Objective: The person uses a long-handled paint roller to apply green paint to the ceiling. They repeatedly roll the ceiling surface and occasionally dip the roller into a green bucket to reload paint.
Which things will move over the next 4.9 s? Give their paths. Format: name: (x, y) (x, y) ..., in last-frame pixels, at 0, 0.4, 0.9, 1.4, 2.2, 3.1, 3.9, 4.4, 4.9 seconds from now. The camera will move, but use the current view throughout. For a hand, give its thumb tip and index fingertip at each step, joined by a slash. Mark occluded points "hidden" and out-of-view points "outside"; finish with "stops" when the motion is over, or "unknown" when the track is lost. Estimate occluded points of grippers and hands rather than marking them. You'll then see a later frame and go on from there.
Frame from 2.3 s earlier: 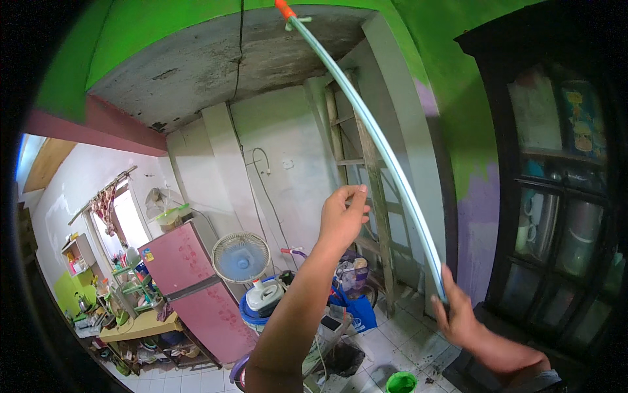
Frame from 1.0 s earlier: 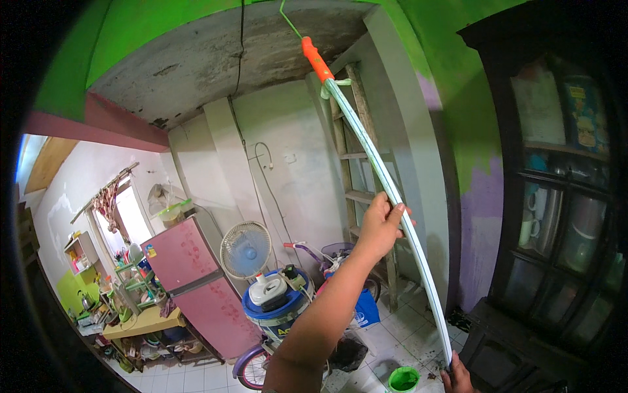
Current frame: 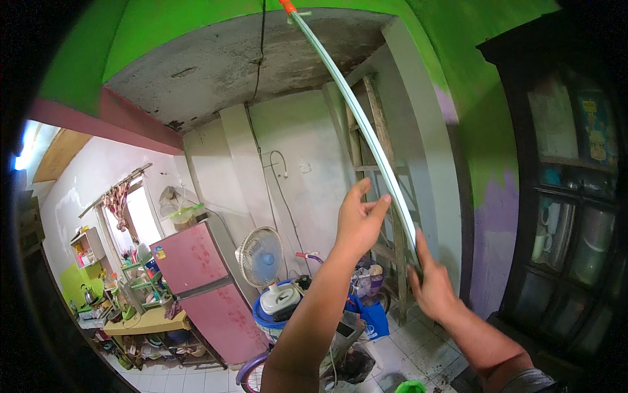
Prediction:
long-handled paint roller: (361, 118) (309, 43) outside (320, 19) (385, 150) (359, 171) (335, 159) (302, 79) (299, 0)
left hand: (383, 198)/(363, 182) (332, 227)/(320, 210) (307, 238)/(298, 218) (342, 251)/(333, 227) (396, 214)/(397, 215) (389, 221)/(389, 223) (357, 197)/(356, 192) (322, 204)/(298, 186) (289, 217)/(278, 203)
right hand: (408, 271)/(420, 232) (353, 134)/(359, 101) (322, 35)/(319, 19) (404, 134)/(401, 90) (465, 377)/(481, 347) outside/(444, 373) (407, 384)/(416, 360) (346, 219)/(355, 176) (311, 29)/(320, 10)

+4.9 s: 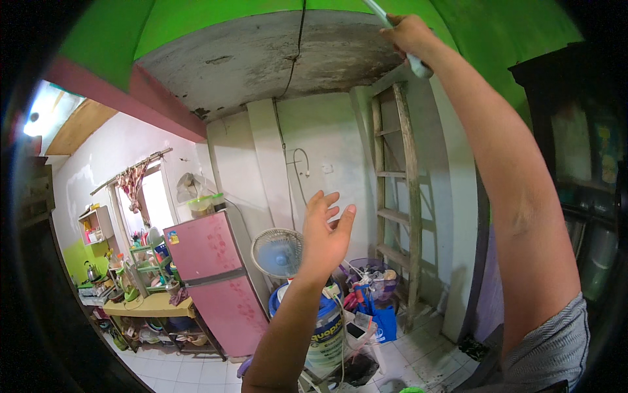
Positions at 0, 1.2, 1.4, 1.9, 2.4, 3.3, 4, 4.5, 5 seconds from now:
long-handled paint roller: (371, 4) (442, 150) (448, 165) (446, 159) (433, 138) (411, 3) (471, 106) (472, 161) (466, 177)
left hand: (353, 209)/(338, 195) (464, 214)/(459, 211) (483, 230)/(478, 226) (476, 223)/(472, 212) (459, 197)/(444, 180) (409, 204)/(382, 185) (455, 211)/(438, 197) (501, 202)/(499, 207) (499, 231)/(498, 231)
right hand: (381, 33)/(387, 17) (485, 370)/(505, 342) (486, 387)/(507, 360) (477, 384)/(490, 361) (465, 354)/(482, 326) (431, 44)/(433, 32) (513, 245)/(521, 212) (505, 368)/(522, 340) (494, 383)/(505, 362)

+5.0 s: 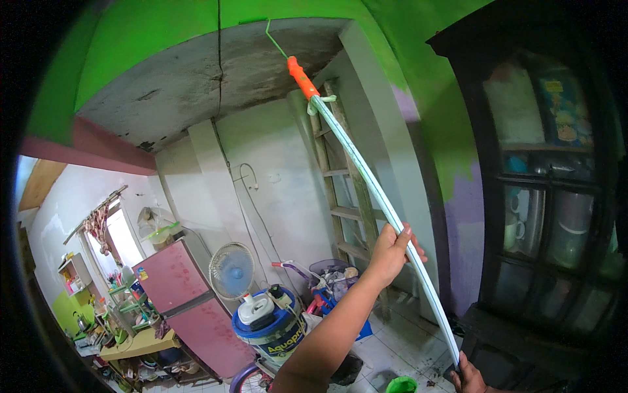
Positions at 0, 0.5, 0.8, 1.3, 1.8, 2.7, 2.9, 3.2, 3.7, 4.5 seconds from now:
long-handled paint roller: (367, 175) (342, 173) (331, 168) (306, 113) (240, 9) (318, 116) (339, 153) (323, 182) (359, 203) (365, 179)
left hand: (408, 228)/(410, 227) (386, 228)/(388, 227) (370, 224)/(370, 220) (339, 231)/(314, 218) (303, 242)/(284, 229) (334, 241)/(327, 231) (348, 234)/(348, 227) (359, 243)/(363, 243) (385, 242)/(387, 236) (399, 248)/(398, 238)
right hand: (453, 377)/(460, 354) (439, 380)/(447, 358) (424, 375)/(430, 352) (375, 258)/(381, 221) (272, 50)/(279, 29) (419, 296)/(424, 251) (436, 360)/(446, 325) outside/(448, 380) outside outside

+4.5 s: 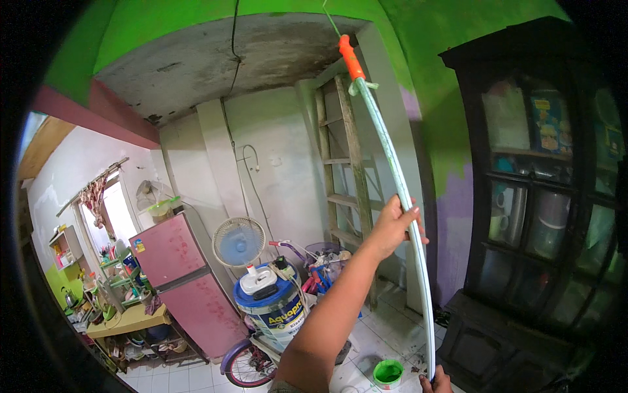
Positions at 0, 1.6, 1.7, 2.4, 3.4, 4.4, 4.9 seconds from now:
long-handled paint roller: (391, 157) (298, 181) (294, 181) (253, 130) (183, 32) (166, 13) (174, 77)
left hand: (417, 209)/(415, 203) (319, 226)/(319, 224) (317, 223)/(318, 222) (302, 211)/(309, 218) (214, 195)/(221, 188) (211, 218)/(213, 206) (206, 206)/(223, 206)
right hand: (423, 379)/(428, 374) (388, 389)/(390, 385) (387, 389)/(390, 384) (339, 331)/(358, 326) (226, 93)/(238, 64) (202, 46)/(212, 24) (258, 200)/(255, 149)

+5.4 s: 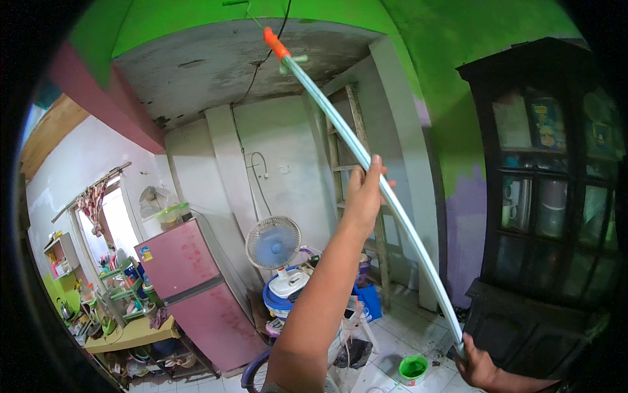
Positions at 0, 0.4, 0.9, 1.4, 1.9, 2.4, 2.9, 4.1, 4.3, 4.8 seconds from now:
long-handled paint roller: (347, 134) (371, 164) (353, 160) (343, 111) (329, 20) (333, 10) (378, 71) (379, 103) (372, 97) (379, 160)
left hand: (372, 161)/(378, 171) (410, 213)/(411, 217) (386, 194)/(385, 199) (366, 193)/(347, 188) (335, 206)/(321, 202) (324, 216)/(314, 213) (364, 211)/(354, 208) (395, 139)/(371, 137) (388, 137)/(384, 143) (410, 187)/(404, 185)
right hand: (457, 362)/(466, 333) (463, 389)/(469, 369) (444, 374)/(446, 360) (404, 273)/(414, 240) (370, 90)/(372, 76) (372, 62)/(373, 49) (448, 188)/(448, 159) (443, 256)/(449, 219) (442, 262)/(448, 222) (471, 365)/(476, 341)

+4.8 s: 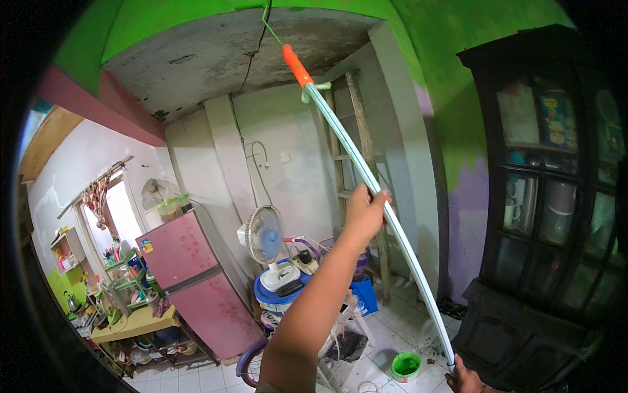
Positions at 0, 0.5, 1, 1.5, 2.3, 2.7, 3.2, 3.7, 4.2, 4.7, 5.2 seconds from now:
long-handled paint roller: (356, 157) (331, 151) (295, 143) (285, 123) (331, 155) (338, 141) (361, 86) outside (345, 18) outside outside
left hand: (385, 190)/(381, 187) (363, 195)/(361, 194) (329, 192)/(321, 190) (305, 193)/(299, 190) (352, 194)/(358, 192) (360, 178)/(362, 179) (359, 187)/(340, 177) (321, 195)/(307, 185) (302, 212)/(289, 203) (301, 215)/(287, 204) (310, 217)/(295, 203)
right hand: (447, 380)/(455, 356) (432, 391)/(440, 371) (394, 377)/(403, 351) (370, 326)/(383, 290) outside/(414, 372) (407, 375)/(418, 349) (412, 234)/(422, 204) (365, 62)/(373, 45) (409, 111)/(406, 81) (367, 59)/(367, 35) (333, 43)/(337, 21)

